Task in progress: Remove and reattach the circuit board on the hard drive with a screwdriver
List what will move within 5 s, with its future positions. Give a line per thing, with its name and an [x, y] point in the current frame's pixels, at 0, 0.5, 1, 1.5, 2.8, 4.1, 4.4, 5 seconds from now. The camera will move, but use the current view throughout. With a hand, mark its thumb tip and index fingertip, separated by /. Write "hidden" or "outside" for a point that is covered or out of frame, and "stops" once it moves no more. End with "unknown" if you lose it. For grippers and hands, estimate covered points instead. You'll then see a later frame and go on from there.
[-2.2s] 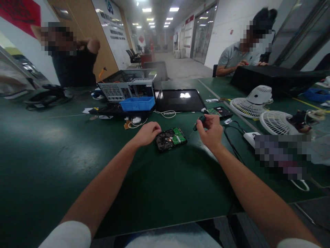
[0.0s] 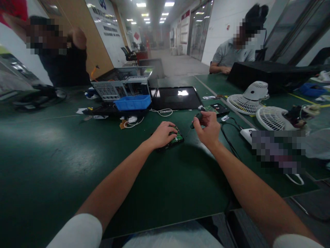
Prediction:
screwdriver with dark green handle: [196, 121] [196, 122] [196, 122] [195, 122] [194, 120] [188, 124] stops
left hand: [176, 134]/[178, 133] [177, 135]/[178, 134] [177, 135]/[178, 135] [177, 136]/[178, 136] [175, 148]/[175, 133] stops
right hand: [194, 119]/[201, 113] [194, 119]/[201, 113] [194, 119]/[201, 113] [194, 119]/[201, 113] [193, 119]/[201, 112] [187, 123]/[194, 115] [186, 124]/[192, 116] [187, 125]/[191, 115]

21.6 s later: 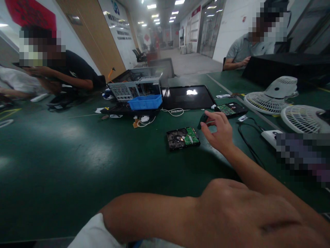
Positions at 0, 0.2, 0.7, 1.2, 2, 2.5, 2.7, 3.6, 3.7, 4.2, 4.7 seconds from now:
left hand: [279, 243]/[281, 236] [215, 171]/[223, 169] [191, 152]/[196, 150] [199, 156]/[194, 155] [197, 159]/[194, 149] stops

